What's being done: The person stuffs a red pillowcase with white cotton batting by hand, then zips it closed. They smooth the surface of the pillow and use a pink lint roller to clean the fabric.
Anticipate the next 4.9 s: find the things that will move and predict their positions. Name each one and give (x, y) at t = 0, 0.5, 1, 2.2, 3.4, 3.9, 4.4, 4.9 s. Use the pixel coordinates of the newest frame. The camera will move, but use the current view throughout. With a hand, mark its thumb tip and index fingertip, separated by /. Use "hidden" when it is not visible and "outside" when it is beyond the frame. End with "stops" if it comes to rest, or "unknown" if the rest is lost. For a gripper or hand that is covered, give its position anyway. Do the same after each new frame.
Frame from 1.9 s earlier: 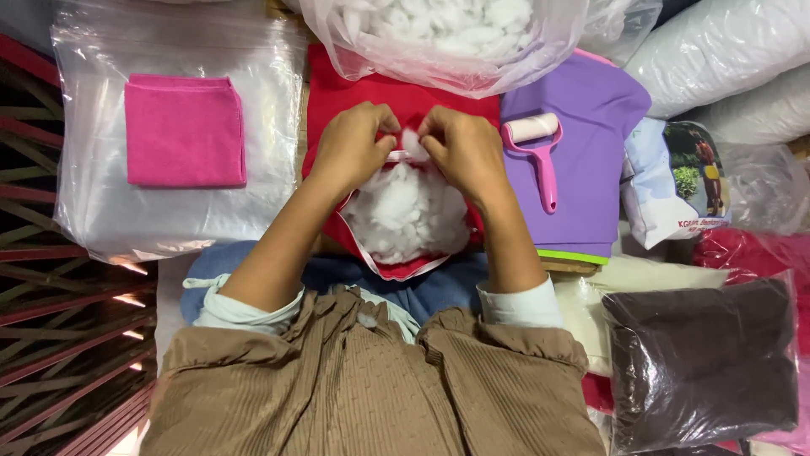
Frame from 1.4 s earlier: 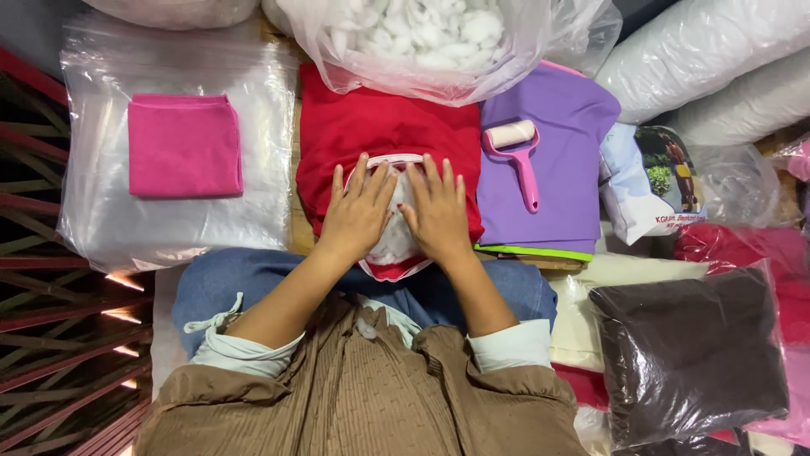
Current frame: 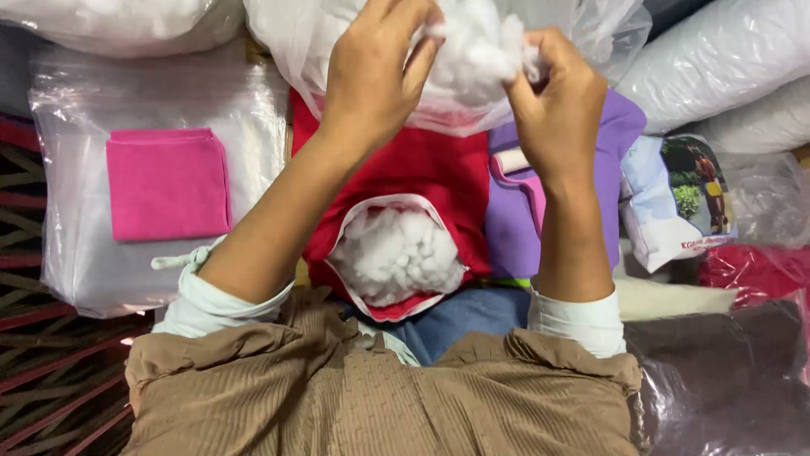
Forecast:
red zippered pillowcase: (392, 203) (392, 203) (375, 216) (373, 212) (373, 212) (386, 205) (381, 199) (373, 207)
handful of white cotton batting: (478, 53) (396, 237) (399, 222) hidden hidden hidden hidden hidden
left hand: (436, 44)/(432, 17) (380, 262)/(386, 236) (369, 228)/(373, 215) (376, 273)/(384, 254) (366, 279)/(375, 251) (380, 269)/(384, 232) (377, 244)/(381, 217) (317, 206)/(318, 182)
right hand: (507, 72)/(513, 50) (414, 251)/(412, 233) (436, 223)/(434, 208) (416, 256)/(409, 211) (420, 284)/(401, 252) (382, 267)/(388, 230) (391, 242)/(386, 207) (388, 253)/(382, 207)

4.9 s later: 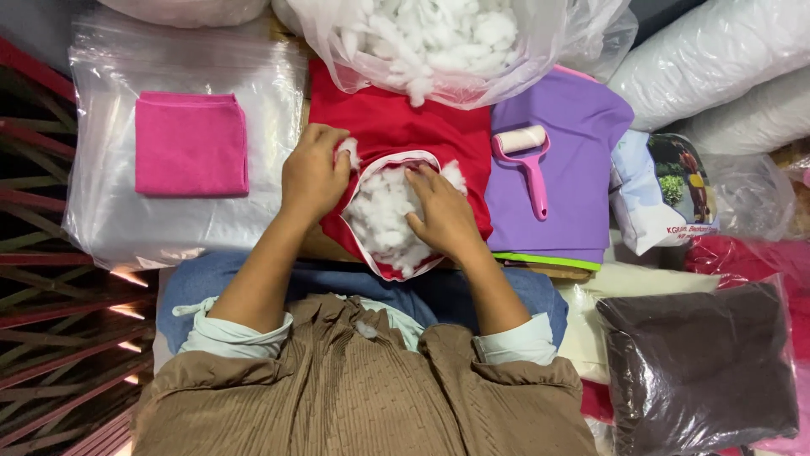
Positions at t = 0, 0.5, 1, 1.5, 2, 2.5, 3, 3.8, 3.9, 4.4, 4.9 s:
small white cotton tuft: (349, 152) (355, 153) (365, 156) hidden hidden hidden hidden hidden hidden hidden hidden
left hand: (350, 162)/(353, 139) (352, 170)/(354, 167) (360, 165)/(364, 156) (404, 197)/(416, 186) (401, 224)/(400, 192) (419, 279)/(416, 202) (390, 238)/(399, 183) (428, 253)/(429, 202) (422, 255)/(424, 205) (403, 218)/(404, 201) (392, 210)/(397, 191)
right hand: (410, 216)/(408, 171) (363, 174)/(364, 160) (440, 181)/(443, 156) (468, 197)/(467, 189) (461, 192)/(458, 181) (425, 272)/(420, 205) (426, 210)/(413, 185) (478, 223)/(475, 199) (470, 228)/(467, 206) (454, 216)/(448, 208) (431, 201)/(424, 198)

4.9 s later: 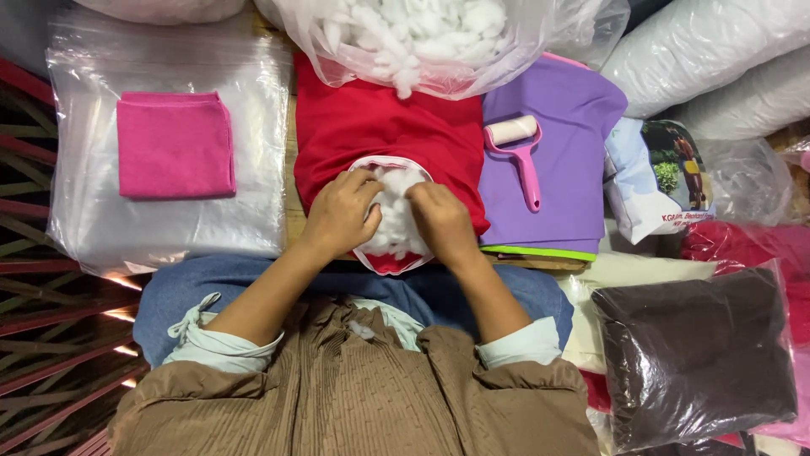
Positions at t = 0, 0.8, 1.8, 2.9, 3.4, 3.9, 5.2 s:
red zippered pillowcase: (389, 167) (385, 165) (391, 161) (408, 147) (402, 121) (379, 159) (381, 163)
left hand: (377, 208)/(382, 188) (409, 224)/(409, 193) (398, 221)/(396, 200) (283, 144)/(297, 128) (266, 115)/(281, 107) (420, 186)/(432, 173) (450, 173)/(441, 165)
right hand: (416, 197)/(408, 194) (447, 177)/(451, 173) (423, 226)/(407, 187) (539, 169)/(535, 159) (547, 144)/(544, 136) (491, 137)/(494, 127) (456, 173)/(457, 164)

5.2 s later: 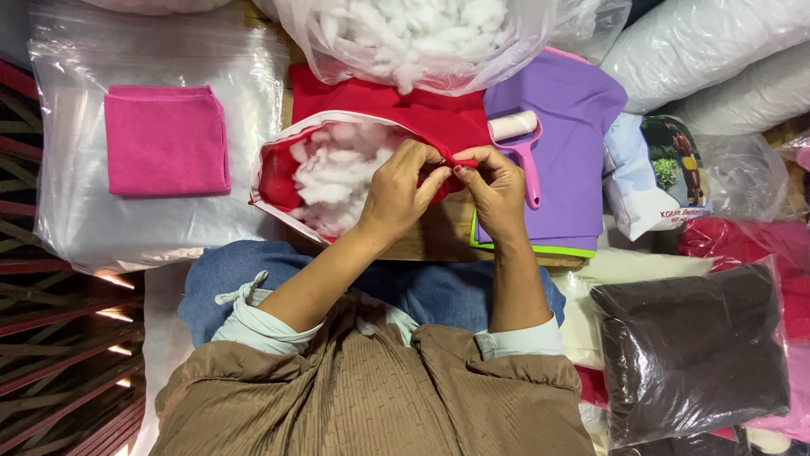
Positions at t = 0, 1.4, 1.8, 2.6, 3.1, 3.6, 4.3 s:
red zippered pillowcase: (377, 158) (378, 159) (375, 159) (376, 137) (388, 116) (413, 141) (416, 146)
left hand: (448, 169)/(438, 161) (441, 170)/(440, 170) (440, 171)/(436, 172) (381, 133)/(384, 144) (308, 100)/(304, 106) (386, 153)/(378, 152) (405, 169)/(408, 136)
right hand: (453, 168)/(455, 159) (459, 162)/(456, 158) (460, 173)/(476, 148) (503, 128)/(505, 126) (538, 126)/(542, 126) (411, 175)/(419, 153) (419, 160)/(416, 158)

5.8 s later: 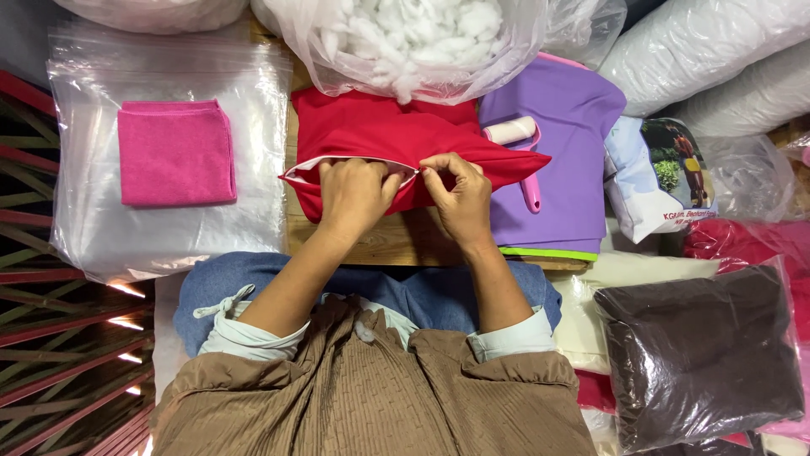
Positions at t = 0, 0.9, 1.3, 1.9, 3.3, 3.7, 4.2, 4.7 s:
red zippered pillowcase: (408, 155) (403, 159) (395, 156) (382, 160) (390, 174) (391, 175) (386, 180) (386, 167)
left hand: (396, 178)/(386, 177) (415, 188)/(415, 181) (398, 175)/(401, 174) (399, 171)/(402, 161) (407, 230)/(401, 206) (359, 205)/(356, 168) (382, 230)/(380, 187) (357, 206)/(364, 167)
right hand: (424, 171)/(424, 166) (427, 178)/(430, 167) (470, 160)/(472, 149) (489, 155)/(496, 145) (443, 159)/(453, 134) (439, 178)/(430, 152) (443, 183)/(434, 170) (400, 193)/(403, 165)

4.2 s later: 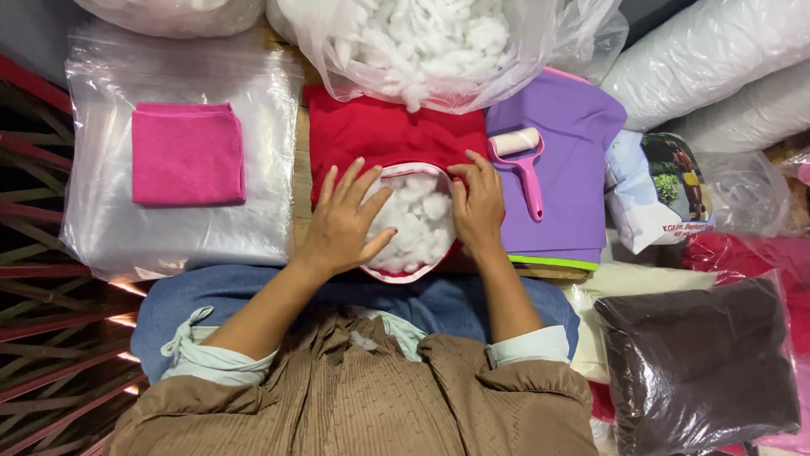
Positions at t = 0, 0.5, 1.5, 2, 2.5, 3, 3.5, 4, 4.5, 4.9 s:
red zippered pillowcase: (399, 180) (397, 168) (401, 177) (408, 184) (406, 171) (408, 180) (406, 181) (418, 151) (407, 167) (398, 171)
left hand: (393, 229)/(392, 186) (366, 205)/(375, 167) (387, 224)/(393, 190) (397, 244)/(396, 223) (385, 211)/(387, 177) (372, 206)/(373, 158) (328, 208)/(327, 182) (278, 148)/(290, 139) (361, 163)/(367, 143) (430, 192)/(434, 184)
right hand: (454, 186)/(446, 172) (410, 194)/(413, 166) (404, 226)/(404, 192) (402, 250)/(398, 230) (409, 201)/(414, 173) (481, 241)/(482, 206) (500, 229)/(500, 220) (560, 163)/(553, 166) (520, 145)/(511, 151) (498, 157)/(489, 162)

